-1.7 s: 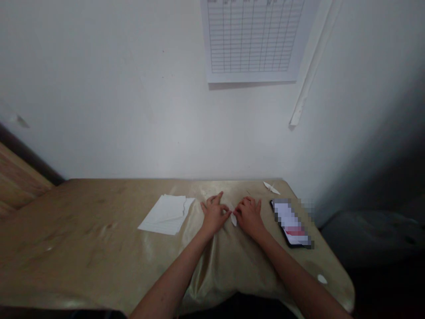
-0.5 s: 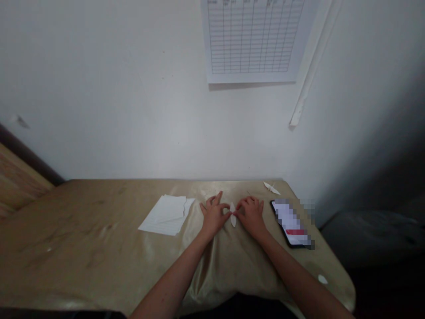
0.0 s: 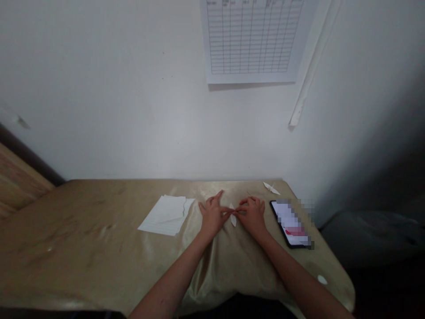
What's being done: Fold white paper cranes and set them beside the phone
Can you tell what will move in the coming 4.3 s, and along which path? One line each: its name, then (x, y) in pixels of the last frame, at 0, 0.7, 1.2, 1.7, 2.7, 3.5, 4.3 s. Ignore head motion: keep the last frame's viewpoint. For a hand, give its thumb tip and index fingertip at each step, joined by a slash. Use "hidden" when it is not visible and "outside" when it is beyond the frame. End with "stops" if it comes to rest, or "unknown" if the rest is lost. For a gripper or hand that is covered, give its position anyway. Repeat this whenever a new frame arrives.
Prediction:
small folded white paper: (233, 217) (233, 217) (233, 216) (233, 217) (234, 216) (231, 211) (234, 207)

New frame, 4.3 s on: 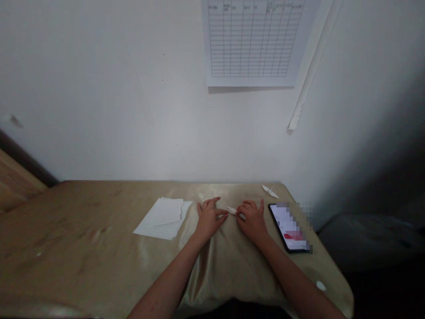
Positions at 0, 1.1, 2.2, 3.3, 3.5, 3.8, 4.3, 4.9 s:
small folded white paper: (232, 211) (230, 219) (231, 219) (229, 214) stops

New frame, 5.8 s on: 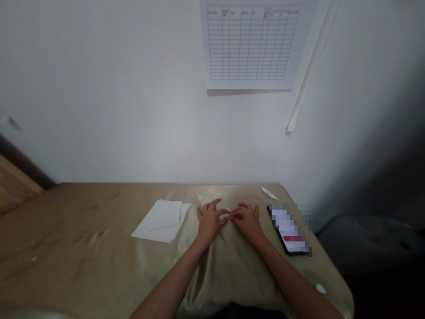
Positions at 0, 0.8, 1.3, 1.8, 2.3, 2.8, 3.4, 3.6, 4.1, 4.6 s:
right hand: (233, 215)/(229, 218) (232, 217)/(228, 212) (232, 217)/(231, 214) (230, 217)/(229, 214) (232, 218)/(229, 209) (232, 218)/(231, 212) (232, 218)/(231, 217) stops

